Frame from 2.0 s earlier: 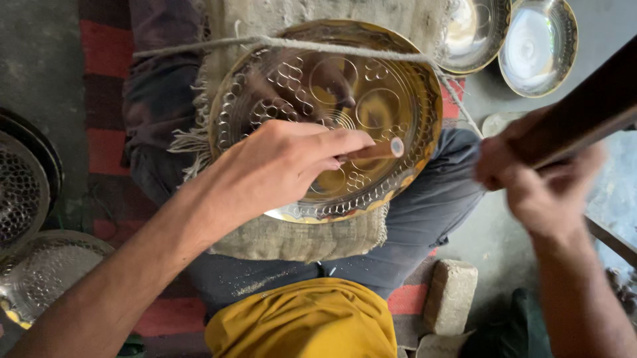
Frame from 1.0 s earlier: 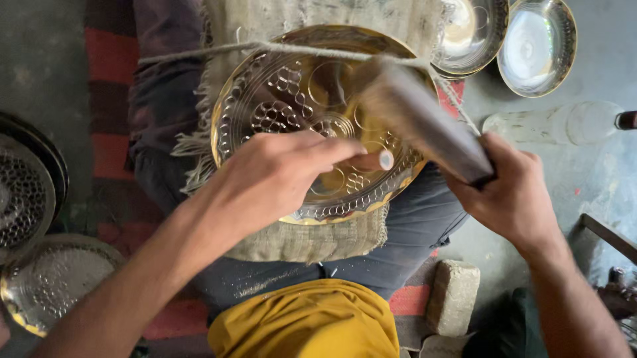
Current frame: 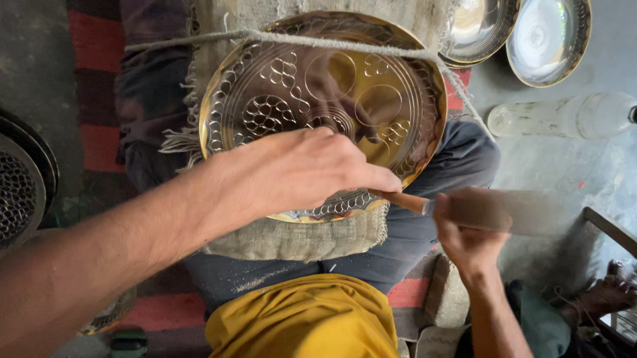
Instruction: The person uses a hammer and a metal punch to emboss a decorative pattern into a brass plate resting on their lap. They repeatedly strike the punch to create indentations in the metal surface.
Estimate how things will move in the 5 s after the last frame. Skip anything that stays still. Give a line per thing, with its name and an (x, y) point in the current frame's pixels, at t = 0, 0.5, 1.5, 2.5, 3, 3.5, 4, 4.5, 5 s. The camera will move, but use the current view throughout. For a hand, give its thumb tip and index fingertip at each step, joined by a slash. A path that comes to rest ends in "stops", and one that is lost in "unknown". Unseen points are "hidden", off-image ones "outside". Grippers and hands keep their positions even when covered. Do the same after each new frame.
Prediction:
wooden bar mallet: (493, 212) (416, 118) (485, 183) (517, 277) (441, 197) (437, 125) (395, 77) (311, 81) (369, 123)
small copper-colored metal punch: (402, 200) (307, 167) (390, 187) (399, 216) (398, 195) (372, 158) (340, 150) (298, 158) (342, 158)
left hand: (337, 170)/(402, 179) (325, 174)/(313, 158) (338, 180)/(380, 170) (354, 187)/(389, 206) (344, 168)/(392, 178) (336, 166)/(366, 148) (332, 171)/(337, 140) (325, 166)/(307, 150) (341, 173)/(336, 153)
right hand: (438, 199)/(452, 203) (484, 140)/(504, 115) (449, 184)/(468, 175) (421, 212)/(434, 221) (426, 205)/(444, 213) (477, 157)/(499, 138) (478, 130)/(498, 105) (490, 114)/(497, 69) (464, 125)/(493, 106)

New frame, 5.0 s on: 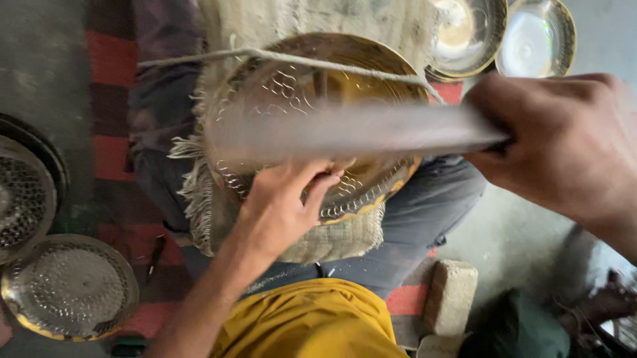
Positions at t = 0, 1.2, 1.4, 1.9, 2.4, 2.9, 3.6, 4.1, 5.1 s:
wooden bar mallet: (363, 131) (441, 254) (432, 256) (471, 239) (439, 245) (529, 191) (332, 137) (300, 113) (478, 149)
small copper-colored metal punch: (338, 165) (382, 219) (378, 226) (382, 211) (378, 220) (379, 194) (304, 171) (318, 169) (370, 178)
left hand: (338, 179)/(333, 160) (347, 195)/(378, 216) (348, 199)/(367, 217) (328, 194)/(374, 202) (330, 194)/(379, 212) (315, 177)/(369, 181) (309, 181)/(303, 160) (318, 181)/(313, 161) (324, 179)/(367, 166)
right hand: (452, 132)/(477, 114) (402, 233)/(406, 243) (389, 231)/(393, 245) (401, 229)/(410, 229) (400, 229)/(403, 237) (423, 208)/(437, 223) (434, 133)/(445, 112) (428, 159)/(425, 123) (443, 189)/(448, 179)

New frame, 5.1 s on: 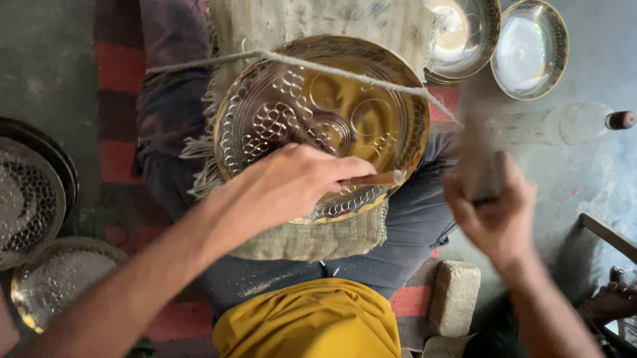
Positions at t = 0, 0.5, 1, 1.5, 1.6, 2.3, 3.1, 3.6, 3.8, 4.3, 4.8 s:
wooden bar mallet: (478, 149) (413, 229) (441, 223) (554, 91) (462, 76) (334, 140) (323, 59) (379, 146) (406, 163) (450, 248) (488, 255)
small copper-colored metal punch: (373, 179) (375, 220) (393, 216) (327, 164) (329, 162) (315, 166) (298, 171) (341, 176) (351, 183) (386, 220) (402, 190)
left hand: (328, 181)/(370, 167) (343, 196)/(373, 214) (350, 188)/(362, 196) (321, 181)/(324, 152) (322, 180)/(325, 151) (315, 181)/(308, 169) (323, 180)/(308, 166) (340, 184)/(349, 158) (329, 188)/(367, 165) (357, 199)/(376, 212) (349, 179)/(409, 180)
right hand: (444, 189)/(449, 180) (401, 234)/(410, 232) (408, 221)/(414, 223) (458, 165)/(464, 163) (468, 143)/(488, 137) (434, 123)/(436, 102) (444, 140)/(443, 103) (461, 153)/(468, 137) (451, 184)/(464, 167) (409, 229)/(412, 240) (423, 229)/(426, 238)

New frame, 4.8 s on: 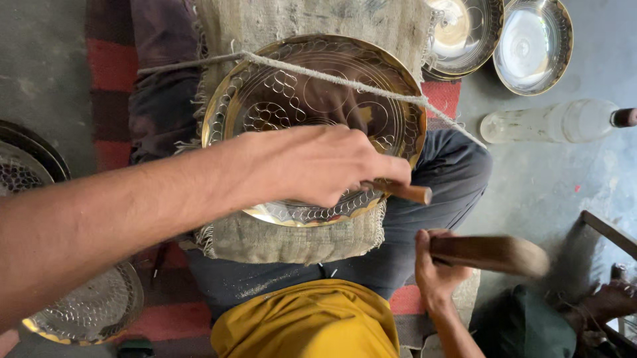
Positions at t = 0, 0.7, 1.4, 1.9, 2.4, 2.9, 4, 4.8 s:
wooden bar mallet: (488, 254) (500, 257) (439, 171) (476, 126) (396, 55) (424, 63) (340, 118) (430, 181)
small copper-colored metal punch: (400, 190) (394, 213) (386, 181) (359, 161) (330, 155) (313, 133) (307, 158) (381, 182)
left hand: (347, 179)/(408, 180) (350, 186)/(386, 204) (328, 165)/(384, 167) (332, 175)/(356, 149) (321, 174)/(323, 145) (313, 159)/(310, 119) (318, 162)/(313, 142) (323, 169)/(373, 166)
right hand: (422, 228)/(426, 236) (413, 220)/(419, 223) (440, 202)/(457, 201) (464, 163)/(488, 158) (448, 141)/(469, 100) (442, 164)/(458, 113) (453, 112)/(471, 97) (418, 196)/(441, 207)

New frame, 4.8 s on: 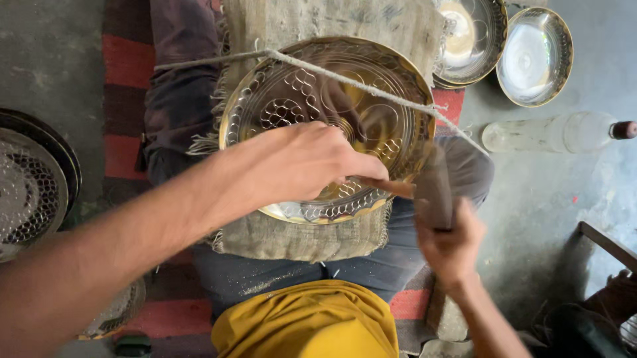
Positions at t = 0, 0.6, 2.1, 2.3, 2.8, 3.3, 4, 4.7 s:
wooden bar mallet: (433, 187) (427, 236) (294, 115) (371, 108) (450, 204) (451, 227) (554, 103) (325, 138)
small copper-colored metal punch: (386, 185) (382, 221) (313, 154) (344, 157) (384, 196) (395, 209) (359, 161) (293, 175)
left hand: (330, 170)/(378, 169) (348, 193)/(360, 203) (317, 171)/(309, 151) (333, 173)/(342, 142) (326, 175)/(383, 179) (342, 183)/(382, 195) (325, 172)/(354, 146) (305, 174)/(289, 161)
right hand: (421, 201)/(442, 212) (406, 222)/(410, 233) (431, 120)/(436, 88) (455, 134)/(459, 98) (421, 211)/(436, 224) (411, 226)/(414, 228) (467, 163)/(473, 168) (438, 117)/(431, 94)

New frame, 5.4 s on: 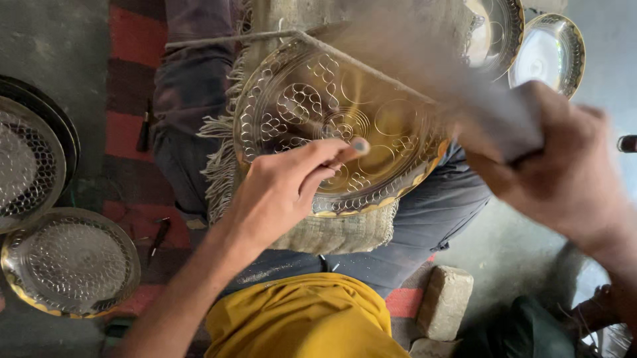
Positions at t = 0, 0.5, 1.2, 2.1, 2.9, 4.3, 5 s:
wooden bar mallet: (453, 85) (422, 197) (439, 277) (439, 261) (436, 268) (379, 133) (443, 261)
small copper-colored metal punch: (345, 155) (379, 194) (367, 223) (374, 223) (368, 222) (351, 165) (369, 222)
left hand: (331, 170)/(340, 148) (326, 177)/(376, 177) (327, 194)/(357, 213) (323, 192)/(366, 212) (326, 193)/(363, 211) (328, 180)/(344, 155) (320, 197)/(363, 215)
right hand: (469, 139)/(507, 126) (414, 226)/(433, 232) (372, 263)/(373, 261) (385, 249)/(391, 253) (378, 244)/(384, 249) (440, 177)/(460, 151) (392, 244)/(392, 257)

